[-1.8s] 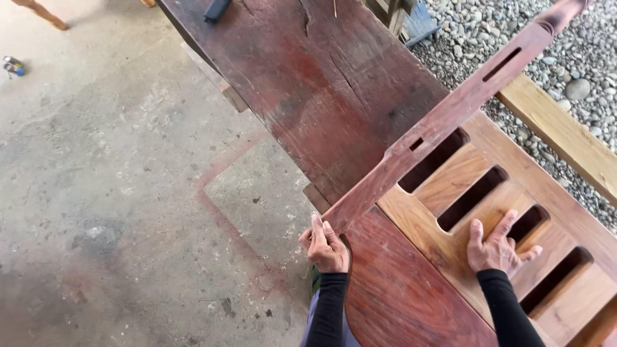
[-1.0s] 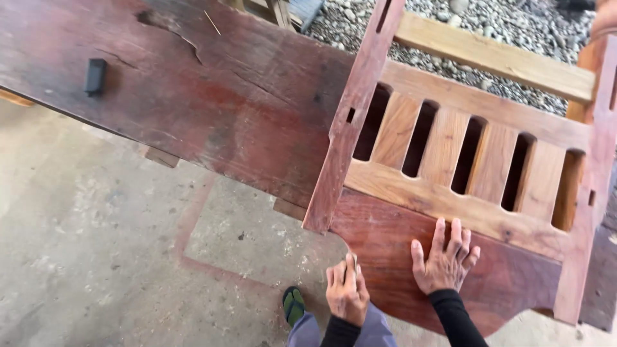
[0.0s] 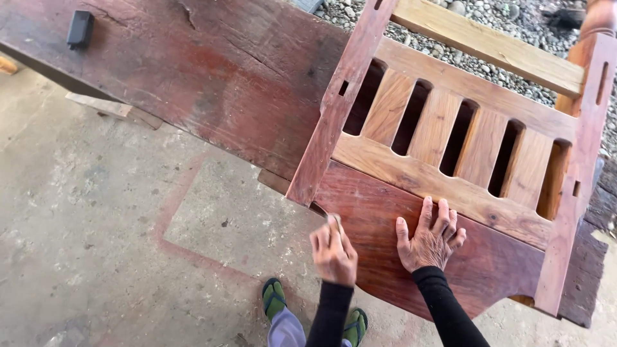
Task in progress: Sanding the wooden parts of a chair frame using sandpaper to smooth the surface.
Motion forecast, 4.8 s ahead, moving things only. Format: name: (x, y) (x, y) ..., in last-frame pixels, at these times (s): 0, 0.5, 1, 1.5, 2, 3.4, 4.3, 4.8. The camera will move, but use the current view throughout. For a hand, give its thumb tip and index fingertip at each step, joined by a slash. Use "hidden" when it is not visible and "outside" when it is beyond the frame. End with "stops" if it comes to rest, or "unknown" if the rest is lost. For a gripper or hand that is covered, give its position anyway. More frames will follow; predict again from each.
folded piece of dark sandpaper: (336, 224) (334, 243) (328, 220) (312, 254) (309, 206) (359, 233) (524, 294) (527, 294)
left hand: (340, 229)/(330, 216) (339, 247)/(336, 237) (330, 220)/(326, 207) (306, 245)/(298, 227) (310, 204)/(301, 210) (364, 234)/(355, 235) (526, 297)/(521, 295) (529, 297)/(524, 293)
right hand: (400, 221)/(430, 200) (400, 221)/(430, 199) (402, 221)/(433, 200) (398, 224)/(429, 202) (397, 226)/(428, 205) (417, 269)/(457, 253) (544, 266)/(557, 255) (552, 269)/(555, 256)

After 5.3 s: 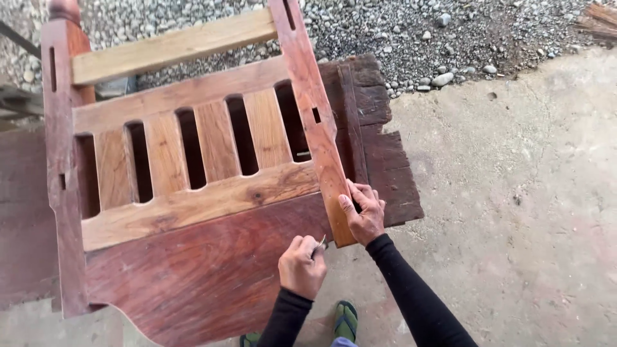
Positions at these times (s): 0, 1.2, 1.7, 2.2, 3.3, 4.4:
folded piece of dark sandpaper: (317, 248) (326, 216) (317, 151) (326, 128) (339, 140) (345, 251)
left hand: (322, 251)/(316, 255) (322, 228)/(315, 208) (323, 160)/(307, 142) (326, 138)/(314, 118) (340, 154)/(333, 145) (353, 249)/(330, 243)
right hand: (342, 198)/(346, 181) (347, 196)/(346, 183) (350, 197)/(346, 184) (349, 198)/(346, 185) (395, 232)/(382, 212) (295, 166)/(280, 141)

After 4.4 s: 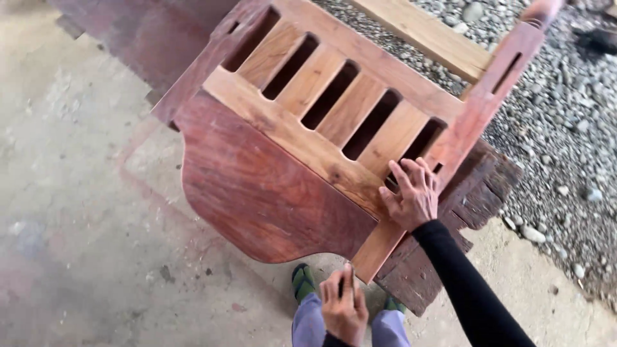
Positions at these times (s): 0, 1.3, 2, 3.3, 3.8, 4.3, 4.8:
folded piece of dark sandpaper: (349, 278) (364, 274) (362, 274) (370, 283) (357, 274) (371, 286) (355, 273)
left hand: (355, 282)/(346, 263) (368, 275)/(353, 267) (366, 278)/(352, 267) (374, 286)/(361, 276) (361, 277)/(349, 266) (377, 291)/(364, 282) (359, 276)/(348, 266)
right hand: (382, 189)/(393, 163) (383, 183)/(395, 148) stops

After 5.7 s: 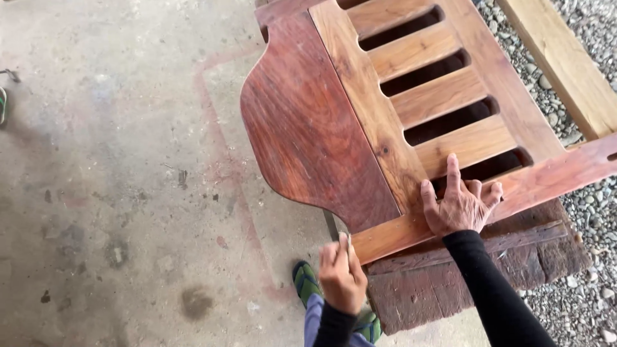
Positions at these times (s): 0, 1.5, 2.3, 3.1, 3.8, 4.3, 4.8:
folded piece of dark sandpaper: (347, 243) (333, 234) (274, 183) (246, 104) (252, 141) (234, 99) (245, 59)
left hand: (350, 250)/(345, 234) (335, 236)/(338, 242) (279, 189)/(269, 177) (248, 113)/(245, 108) (248, 133)/(246, 124) (236, 101)/(233, 92) (249, 55)/(251, 48)
right hand: (424, 185)/(456, 155) (428, 187)/(457, 161) (424, 182)/(472, 156) (448, 196)/(482, 169) unknown

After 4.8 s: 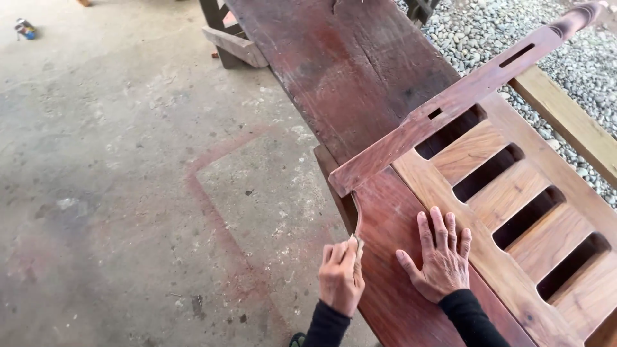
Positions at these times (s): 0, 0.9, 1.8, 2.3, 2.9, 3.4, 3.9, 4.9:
folded piece of dark sandpaper: (358, 245) (368, 234) (368, 214) (353, 224) (353, 200) (354, 217) (344, 269) (362, 277)
left hand: (362, 241)/(361, 230) (370, 226)/(365, 222) (368, 216)/(365, 209) (359, 226)/(361, 218) (357, 218)/(357, 207) (351, 234)/(358, 231) (343, 275)/(349, 258) (365, 281)/(358, 264)
right hand: (399, 252)/(425, 213) (399, 251)/(425, 212) (400, 250)/(426, 212) (398, 253)/(423, 215) (400, 251)/(425, 213) (400, 252)/(424, 214) (401, 249)/(424, 213) outside/(437, 333)

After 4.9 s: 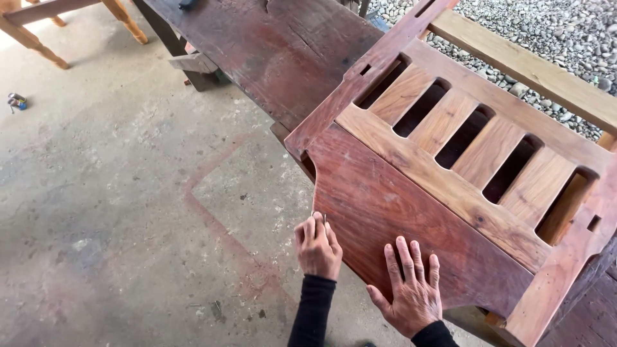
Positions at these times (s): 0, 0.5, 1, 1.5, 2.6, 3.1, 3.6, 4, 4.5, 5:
folded piece of dark sandpaper: (322, 220) (319, 201) (317, 218) (331, 277) hidden (484, 298) (470, 299) (470, 299) (481, 297) (476, 304)
left hand: (325, 222)/(316, 210) (321, 200)/(316, 186) (319, 229)/(317, 211) (329, 272)/(334, 265) (469, 306)/(462, 298) (482, 303)/(471, 295) (482, 306)/(472, 300) (480, 304)/(468, 297) (485, 303)/(473, 294) (472, 303)/(463, 296)
right hand: (369, 288)/(390, 247) (389, 272)/(412, 250) (426, 293)/(463, 308) outside/(450, 343) (523, 316)/(537, 310) (521, 313)/(539, 309) (523, 313)/(543, 308) (521, 312)/(540, 308) (518, 312)/(536, 308) (517, 314)/(533, 309)

